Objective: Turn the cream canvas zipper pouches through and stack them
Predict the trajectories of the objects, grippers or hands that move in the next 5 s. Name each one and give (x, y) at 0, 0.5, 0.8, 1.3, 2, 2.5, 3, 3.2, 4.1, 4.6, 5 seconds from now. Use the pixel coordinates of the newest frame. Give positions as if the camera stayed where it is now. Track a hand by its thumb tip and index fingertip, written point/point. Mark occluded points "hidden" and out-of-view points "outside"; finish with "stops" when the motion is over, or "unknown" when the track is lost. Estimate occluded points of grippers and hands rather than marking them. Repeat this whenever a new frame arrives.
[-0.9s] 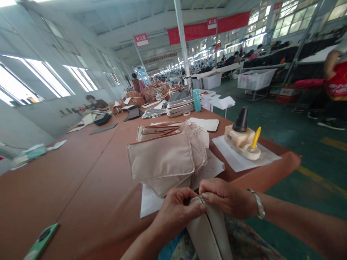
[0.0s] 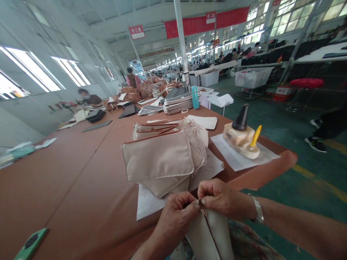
cream canvas zipper pouch: (210, 234) (209, 233) (207, 235) (212, 243) (210, 246) (210, 251) (215, 249) (210, 247) (216, 248) (216, 245) (214, 246)
left hand: (203, 203)/(199, 214) (199, 209)/(193, 216) (203, 213)/(200, 217) (206, 214)/(199, 222) (203, 224)/(198, 234) (207, 230)/(201, 244) (209, 239)/(202, 232) (186, 213)/(194, 233) (198, 228)/(201, 237) (193, 226)/(195, 209) (192, 219)/(197, 223)
right hand: (204, 203)/(203, 205) (205, 205)/(205, 207) (204, 208)/(204, 210) (210, 210)/(204, 214) (211, 208)/(213, 220) (215, 233)/(220, 236) (206, 232)/(218, 228) (211, 230)/(215, 229) (210, 228)/(213, 228) (207, 216)/(208, 223) (202, 216)/(203, 224)

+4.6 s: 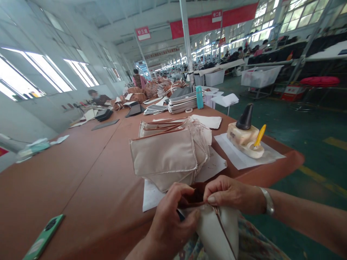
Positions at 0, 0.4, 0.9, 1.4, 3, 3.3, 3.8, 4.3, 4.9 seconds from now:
cream canvas zipper pouch: (217, 233) (215, 233) (216, 236) (212, 239) hidden (210, 118) stops
cream canvas zipper pouch: (163, 152) (163, 152) (163, 152) (163, 152) (163, 152) (161, 154) (169, 164) (180, 237) (215, 256)
left hand: (195, 213)/(197, 198) (195, 207)/(199, 211) (196, 222)/(204, 217) (200, 202)/(196, 223) (171, 142)/(168, 132) (180, 132)/(179, 129) (163, 145)/(161, 144) (187, 249)/(181, 245) (211, 244)/(206, 234)
right hand: (208, 204)/(209, 211) (204, 203)/(204, 211) (211, 215)/(207, 215) (216, 215)/(208, 215) unknown

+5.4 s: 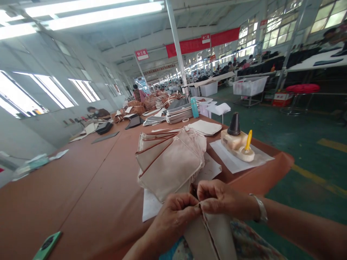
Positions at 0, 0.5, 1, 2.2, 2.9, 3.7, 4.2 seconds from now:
cream canvas zipper pouch: (209, 235) (211, 229) (210, 230) (214, 227) (217, 231) (213, 232) (212, 230)
left hand: (203, 210)/(200, 217) (201, 208)/(199, 216) (206, 206)/(201, 216) (194, 210)/(195, 211) (195, 208)/(198, 211) (199, 201)/(195, 219) (198, 211)/(199, 212)
right hand: (201, 209)/(204, 206) (205, 203)/(203, 203) (214, 210)/(213, 214) (205, 200)/(207, 212) (201, 202)/(207, 213) (205, 208)/(208, 214) (205, 207)/(208, 212)

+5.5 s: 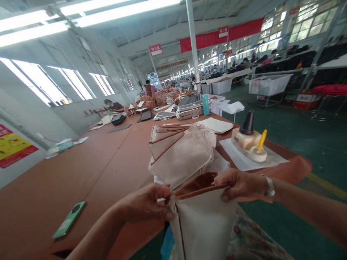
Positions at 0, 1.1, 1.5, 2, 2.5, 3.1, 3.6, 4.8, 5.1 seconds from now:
cream canvas zipper pouch: hidden (205, 208) (209, 200) (211, 202) (213, 203) (214, 204) (213, 204) (216, 213) (217, 212)

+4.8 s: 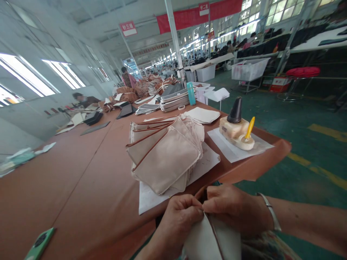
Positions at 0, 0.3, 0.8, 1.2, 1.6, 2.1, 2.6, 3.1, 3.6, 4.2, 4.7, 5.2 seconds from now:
cream canvas zipper pouch: (210, 238) (211, 240) (213, 232) (220, 231) (217, 235) (221, 237) (217, 246) (219, 238) (170, 215) (185, 96) (195, 113) (195, 113)
cream canvas zipper pouch: (166, 160) (166, 160) (166, 160) (166, 160) (166, 160) (166, 160) (166, 160) (166, 160) (166, 160) (166, 160) (171, 160) (154, 218)
left hand: (202, 216)/(202, 216) (207, 207)/(201, 216) (205, 212)/(199, 220) (210, 215)/(204, 220) (196, 223)/(197, 223) (194, 218)/(199, 224) (201, 210)/(202, 225) (202, 222)/(198, 233) unknown
right hand: (212, 215)/(209, 223) (219, 223)/(209, 222) (207, 209)/(217, 218) (208, 208)/(212, 214) (207, 211)/(210, 220) (202, 211)/(209, 222) (218, 223)/(213, 226) (207, 190)/(203, 190) outside (195, 88)/(201, 82) (175, 129)/(171, 129) (151, 189)/(142, 183)

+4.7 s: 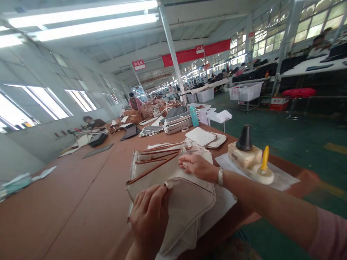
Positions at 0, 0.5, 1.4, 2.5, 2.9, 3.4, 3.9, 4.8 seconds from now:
cream canvas zipper pouch: (182, 206) outside outside outside outside outside outside outside
left hand: (164, 196)/(163, 194) outside outside outside outside outside outside outside
right hand: (185, 164)/(180, 163) outside outside outside outside outside outside outside

